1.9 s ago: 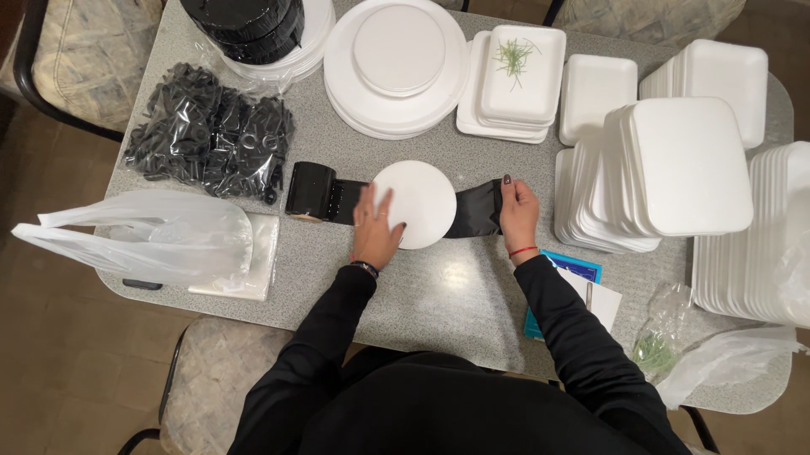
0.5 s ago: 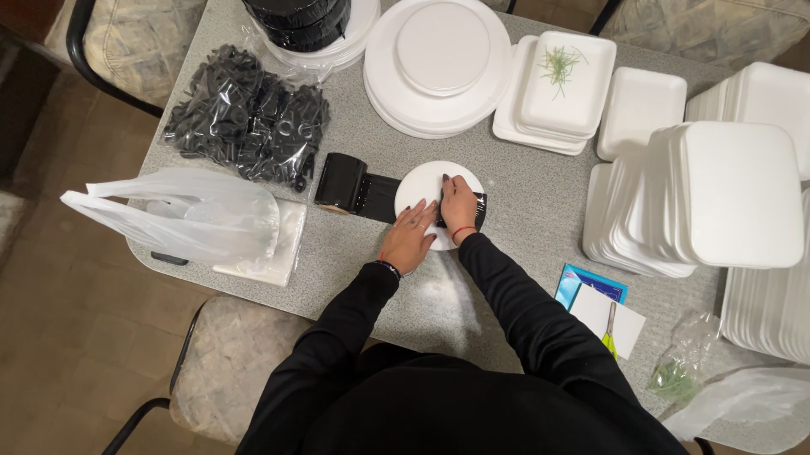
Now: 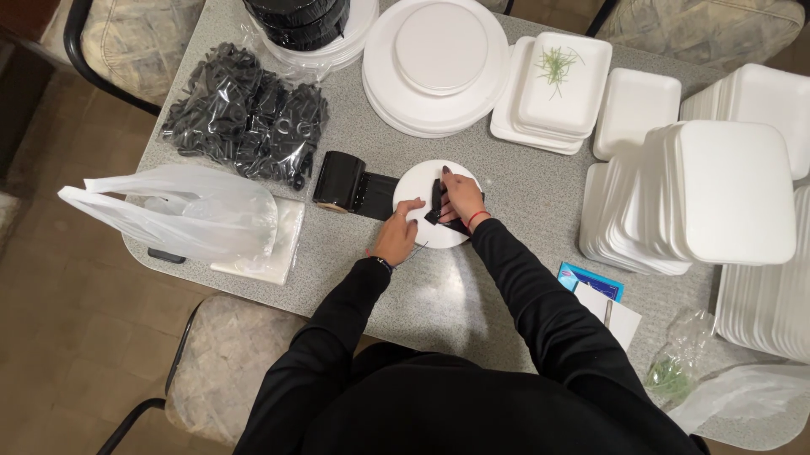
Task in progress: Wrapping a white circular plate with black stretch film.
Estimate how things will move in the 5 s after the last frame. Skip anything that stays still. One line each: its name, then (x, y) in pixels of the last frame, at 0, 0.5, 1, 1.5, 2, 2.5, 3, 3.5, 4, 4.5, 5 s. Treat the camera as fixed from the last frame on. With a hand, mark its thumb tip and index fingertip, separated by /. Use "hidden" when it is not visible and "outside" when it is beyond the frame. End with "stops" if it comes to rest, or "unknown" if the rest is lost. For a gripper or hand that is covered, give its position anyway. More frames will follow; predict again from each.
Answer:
roll of black stretch film: (339, 182) (339, 182) (339, 182) (339, 182) (339, 182) (339, 182) (339, 182) (339, 182) (341, 180) (346, 172) (413, 181)
left hand: (411, 222)/(418, 203) (440, 224)/(425, 208) (419, 213)/(413, 215) (410, 217)/(406, 218) (452, 239)/(443, 202) (453, 241)/(428, 190) (446, 239)/(432, 197) (395, 204)/(380, 171) (360, 193)/(312, 160) (351, 171)/(343, 170) (402, 179)/(405, 182)
right hand: (445, 169)/(440, 188) (446, 166)/(440, 185) (448, 168)/(442, 185) (444, 186)/(432, 180) (438, 185)/(434, 179) (441, 187)/(433, 182) (461, 227)/(463, 205) (439, 238)/(442, 214) stops

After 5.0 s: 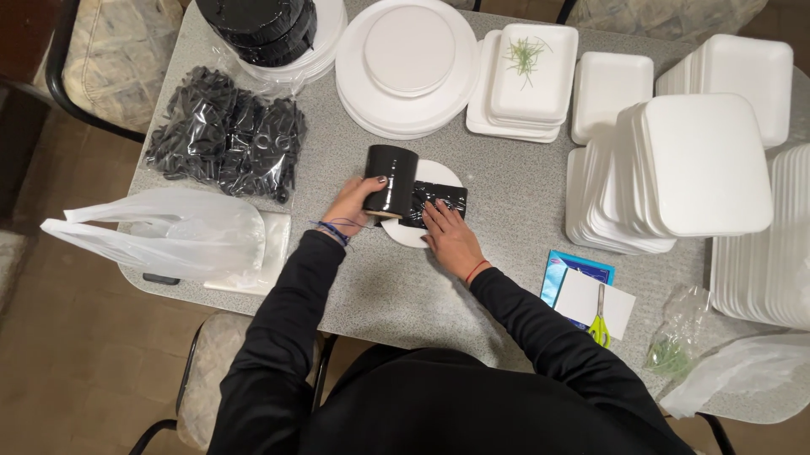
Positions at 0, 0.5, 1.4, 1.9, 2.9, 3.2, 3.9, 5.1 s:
roll of black stretch film: (390, 181) (410, 187) (413, 193) (417, 199) (498, 215) (500, 216) (508, 211) (523, 218)
left hand: (380, 179)/(385, 182) (399, 184)/(410, 187) (406, 193)/(411, 187) (418, 196)/(417, 190) (399, 187)/(410, 185) (422, 202)/(418, 188) (455, 219)/(460, 195) (463, 213)/(470, 189)
right hand: (423, 237)/(424, 213) (423, 239)/(425, 215) (456, 219)/(444, 200) (419, 239)/(419, 168) (493, 250)/(483, 205) (500, 250)/(487, 207) (504, 250)/(492, 201) (498, 236)/(548, 228)

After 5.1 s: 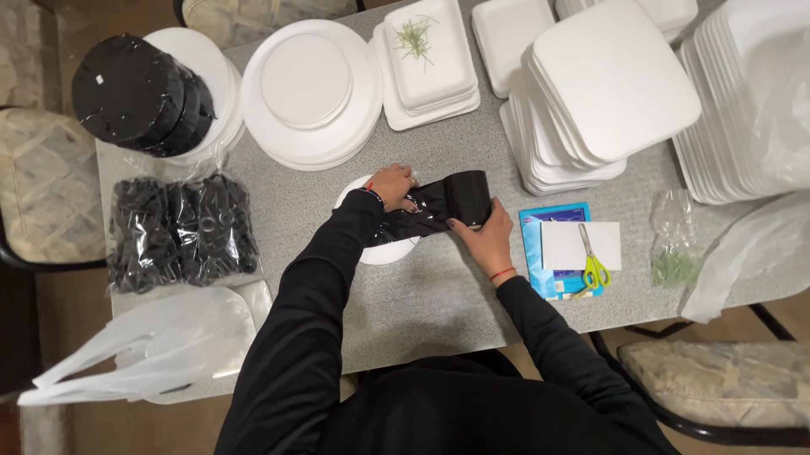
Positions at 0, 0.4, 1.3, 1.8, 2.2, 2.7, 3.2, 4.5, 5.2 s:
small stack of round white foam plates: (378, 219) (382, 228) (397, 256) (416, 301) (410, 327) (401, 329) (398, 318) (375, 183) (373, 160)
roll of black stretch film: (467, 198) (467, 198) (455, 182) (445, 217) hidden hidden hidden (418, 283) (428, 304)
left hand: (414, 214)/(414, 188) (411, 214)/(404, 189) (409, 225)/(404, 183) (413, 257)/(419, 223) (404, 283)/(417, 259) (389, 286)/(395, 262) (389, 295)/(381, 256) (333, 157)/(326, 127) (343, 145)/(323, 113)
right hand: (451, 224)/(496, 197) (456, 220)/(490, 195) (450, 211)/(473, 168) (459, 237)/(454, 200) (440, 265)/(427, 247) (447, 277)/(429, 273) (442, 275)/(424, 266) (419, 269)/(415, 261) (428, 281)/(418, 269)

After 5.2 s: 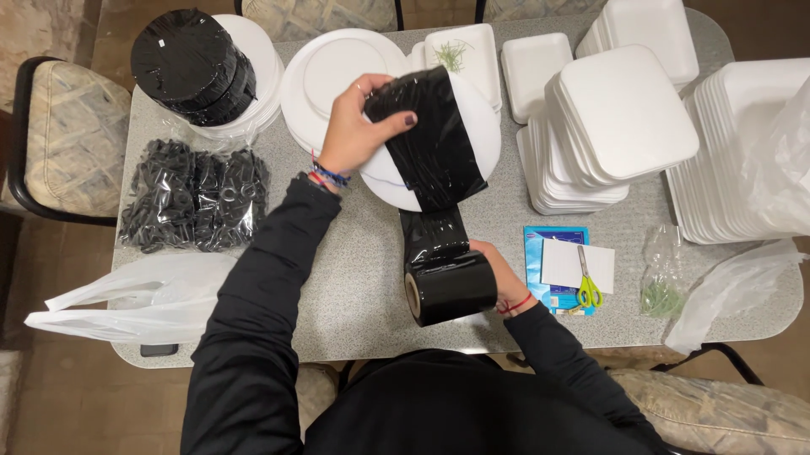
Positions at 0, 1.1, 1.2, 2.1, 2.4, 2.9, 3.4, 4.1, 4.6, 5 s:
small stack of round white foam plates: (428, 142) (452, 220) (448, 220) (452, 192) (443, 178) (447, 174) (440, 159) (445, 156) (452, 168) (457, 173)
roll of black stretch film: (451, 288) (464, 269) (462, 271) (470, 264) (448, 265) (445, 272) (441, 272) (438, 275) (424, 283) (432, 288)
left hand: (411, 119)/(396, 90) (387, 207)/(393, 203) (402, 216)/(390, 205) (397, 210)/(379, 184) (397, 203)/(376, 177) (395, 201)/(379, 167) (398, 195)/(373, 160) (391, 190)/(380, 153) (407, 199)/(393, 165) (410, 203)/(396, 166)
right hand: (454, 267)/(445, 255) (479, 238)/(481, 213) (476, 243)/(478, 217) (473, 251)/(480, 214) (465, 251)/(474, 214) (467, 244)/(460, 224) (456, 263)/(456, 227) (451, 262)/(446, 244) (439, 269)/(430, 257) (439, 281)/(433, 263)

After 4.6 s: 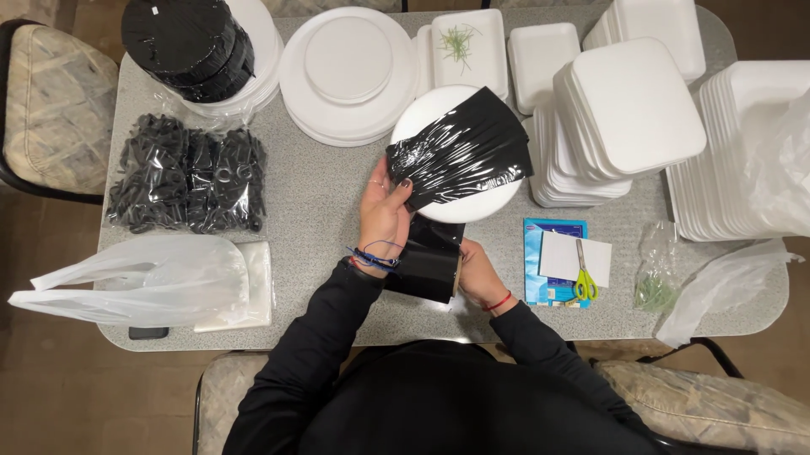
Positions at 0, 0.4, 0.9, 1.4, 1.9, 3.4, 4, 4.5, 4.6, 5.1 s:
small stack of round white foam plates: (458, 154) (463, 160) (451, 178) (429, 166) (446, 173) (452, 167) (460, 161) (467, 184) (473, 196) (485, 215)
roll of black stretch film: (423, 270) (431, 275) (440, 292) (447, 289) (454, 283) (452, 275) (457, 285) (516, 254) (524, 241) (551, 175)
left hand: (410, 184)/(397, 149) (414, 189)/(400, 150) (397, 204)/(406, 191) (367, 186)/(387, 175) (404, 216)/(414, 204) (422, 218)/(397, 187) (425, 215)/(404, 171) (429, 219)/(422, 175) (431, 222)/(427, 180) (432, 232)/(440, 194)
right hand: (438, 257)/(430, 244) (438, 269)/(433, 251) (446, 275)/(437, 261) (452, 279)/(446, 256) (460, 266)/(452, 251) (464, 267)/(462, 241) (467, 282)/(469, 259) (523, 241)/(535, 222) (533, 230)/(548, 209) (570, 160)/(587, 143)

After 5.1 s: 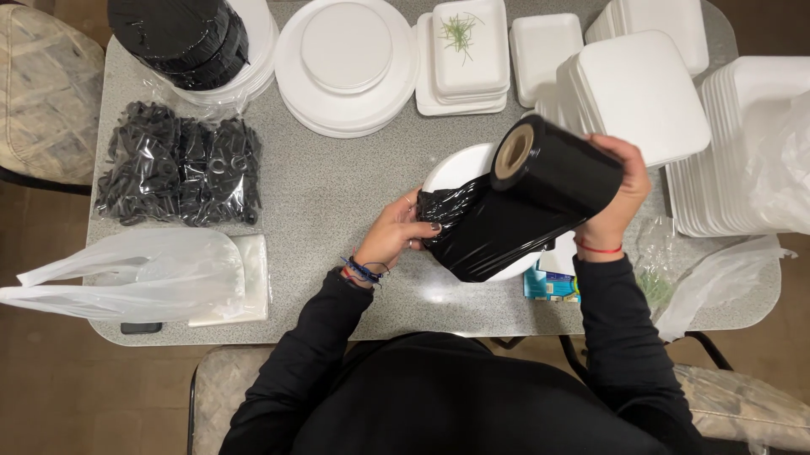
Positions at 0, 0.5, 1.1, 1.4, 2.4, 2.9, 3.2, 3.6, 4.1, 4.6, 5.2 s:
small stack of round white foam plates: (489, 211) (491, 224) (495, 235) (495, 237) (471, 205) (469, 198) (467, 187) (460, 167) (454, 149) (449, 138) (444, 138)
roll of black stretch film: (557, 171) (571, 127) (560, 121) (545, 138) hidden hidden hidden (464, 245) (458, 254) (456, 264) (461, 274)
left hand: (435, 228)/(443, 189) (431, 235)/(443, 197) (430, 243)/(446, 201) (427, 244)/(445, 205) (404, 196)/(418, 176) (415, 213)/(418, 177) (412, 204)/(416, 171) (410, 190)/(410, 154) (405, 176)/(402, 138) (404, 168)/(393, 125) (406, 173)/(383, 126)
right hand: (576, 155)/(594, 138) (592, 117)/(618, 103) (568, 116)/(594, 103) (555, 132)/(581, 116) (518, 196)/(518, 178) (500, 206)/(506, 184) (492, 207)/(495, 182) (471, 229)/(480, 192) (463, 240)/(463, 217) (459, 249)/(458, 217) (465, 256)/(454, 235)

